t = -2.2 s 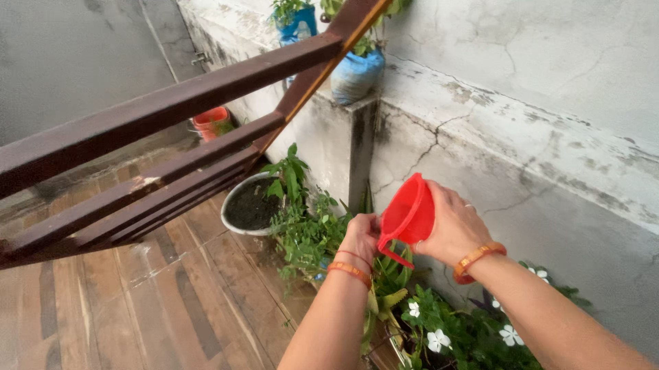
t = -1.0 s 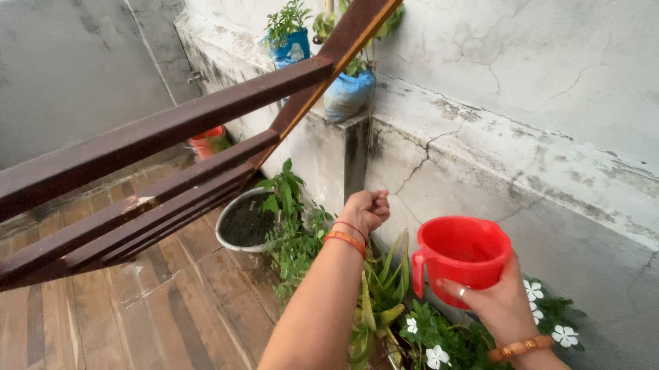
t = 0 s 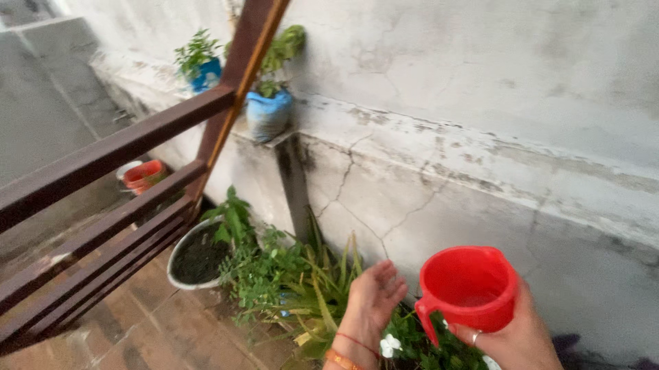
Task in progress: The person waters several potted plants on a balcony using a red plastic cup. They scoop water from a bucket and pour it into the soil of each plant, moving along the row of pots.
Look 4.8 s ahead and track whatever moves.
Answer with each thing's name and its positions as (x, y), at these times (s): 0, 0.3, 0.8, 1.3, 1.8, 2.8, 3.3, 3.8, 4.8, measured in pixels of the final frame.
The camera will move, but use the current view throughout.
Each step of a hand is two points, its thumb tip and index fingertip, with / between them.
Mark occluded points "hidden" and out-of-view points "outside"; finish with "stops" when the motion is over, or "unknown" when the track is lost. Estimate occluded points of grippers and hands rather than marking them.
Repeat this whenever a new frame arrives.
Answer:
red plastic cup: (468, 290) (490, 319) outside outside (570, 369) outside outside outside outside
left hand: (380, 263)/(392, 260) (434, 279)/(439, 288) (495, 326)/(514, 333) (493, 340)/(516, 343) (474, 325)/(474, 334) (479, 327)/(495, 331) (524, 329)/(549, 339) (577, 343)/(603, 357) (625, 341)/(624, 350)
right hand: (451, 322)/(486, 261) (485, 364)/(505, 277) outside/(570, 323) outside/(571, 339) outside/(595, 332) outside/(606, 338) outside/(618, 341) outside outside

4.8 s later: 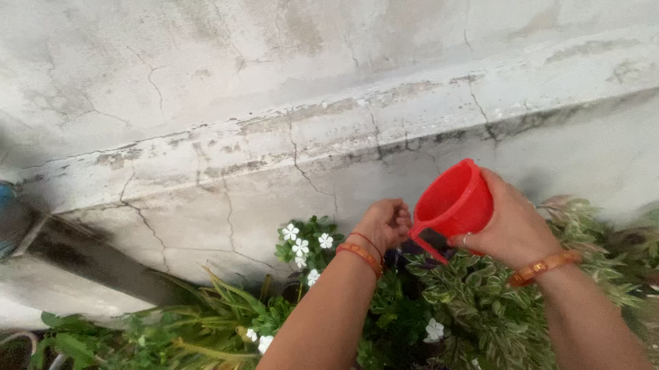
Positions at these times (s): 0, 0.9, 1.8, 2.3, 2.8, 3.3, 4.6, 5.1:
red plastic cup: (455, 203) (491, 211) (489, 222) (577, 204) (605, 211) (582, 199) (481, 202) (460, 204)
left hand: (401, 201)/(400, 208) (428, 206)/(438, 210) (459, 213)/(471, 213) (493, 215)/(491, 221) (498, 207)/(502, 210) (550, 165)/(531, 187) (523, 237)/(537, 216) (498, 240)/(510, 219)
right hand: (447, 243)/(471, 168) (482, 248)/(509, 176) (498, 266)/(503, 175) (562, 247)/(606, 169) (592, 254)/(643, 180) (562, 224)/(611, 173) (503, 223)/(488, 212) (502, 227)/(488, 225)

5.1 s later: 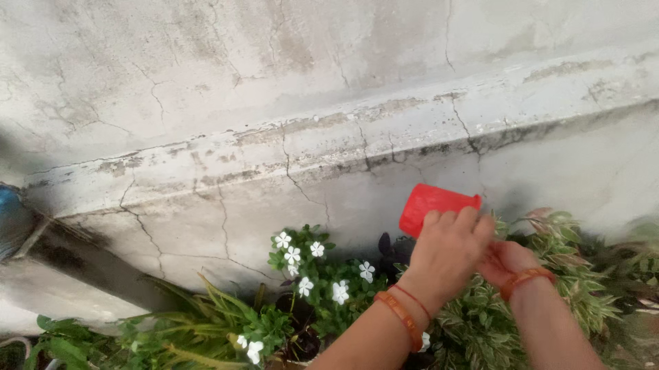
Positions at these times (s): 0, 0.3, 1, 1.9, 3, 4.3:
red plastic cup: (438, 210) (414, 225) (344, 269) outside outside hidden
left hand: (474, 245)/(484, 223) (446, 257)/(457, 233) (377, 285)/(379, 270) outside unknown
right hand: (487, 234)/(473, 232) (484, 241)/(469, 239) (460, 254)/(458, 246) (399, 350)/(380, 327) outside unknown

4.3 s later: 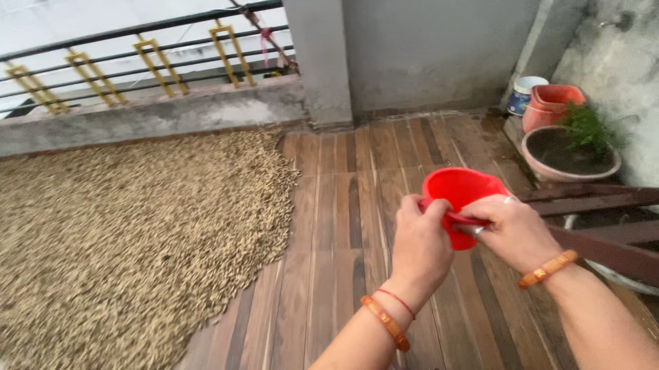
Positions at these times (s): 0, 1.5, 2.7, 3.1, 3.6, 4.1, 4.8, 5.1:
red plastic cup: (463, 203) (429, 48) (473, 1) outside outside (521, 12) (515, 78) (526, 97)
left hand: (442, 224)/(448, 206) (411, 57)/(417, 43) (455, 6)/outside (476, 2)/outside (500, 4)/outside (510, 9)/(515, 7) (506, 73)/(510, 75) (518, 85)/(521, 88)
right hand: (475, 230)/(462, 213) (433, 68)/(433, 60) (471, 18)/(474, 14) (493, 16)/(496, 12) (512, 13)/(515, 11) (512, 22)/(517, 21) (506, 86)/(507, 86) (513, 111)/(514, 111)

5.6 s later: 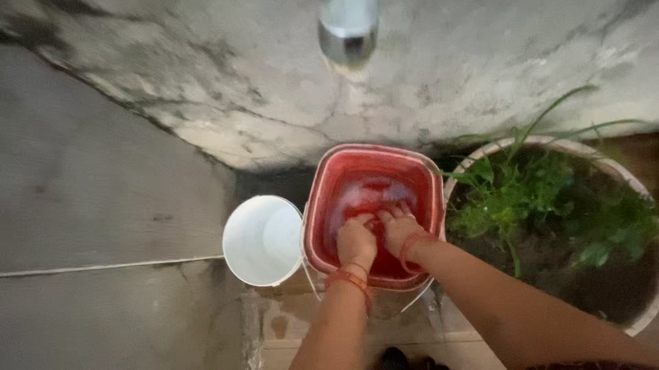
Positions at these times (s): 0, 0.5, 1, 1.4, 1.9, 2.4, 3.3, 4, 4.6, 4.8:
red plastic cup: (375, 208) (371, 211) (371, 218) (353, 316) hidden hidden hidden hidden hidden hidden
left hand: (364, 227)/(371, 214) (367, 234)/(371, 223) (372, 276)/(369, 258) outside/(346, 369) unknown
right hand: (389, 234)/(380, 214) (390, 242)/(387, 235) (407, 270)/(387, 246) outside unknown

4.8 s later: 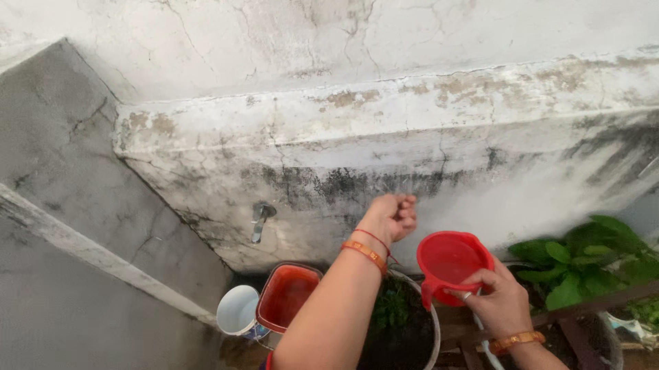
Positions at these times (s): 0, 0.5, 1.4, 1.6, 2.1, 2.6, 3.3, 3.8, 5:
red plastic cup: (454, 267) (440, 268) (415, 276) (411, 274) (424, 276) (424, 273) (428, 278) (423, 280) (455, 274)
left hand: (404, 197)/(410, 199) (367, 210)/(374, 204) (398, 246)/(404, 247) (375, 221)/(377, 225) (368, 194)/(376, 189) (385, 194)/(390, 185) (412, 248)/(419, 252) (370, 232)/(373, 243) (431, 266)/(431, 280)
right hand: (457, 291)/(468, 285) (443, 293)/(452, 287) (413, 306)/(419, 295) (414, 300)/(425, 293) (429, 302)/(439, 291) (429, 299)/(441, 292) (423, 305)/(433, 299) (427, 304)/(436, 300) (460, 301)/(467, 293)

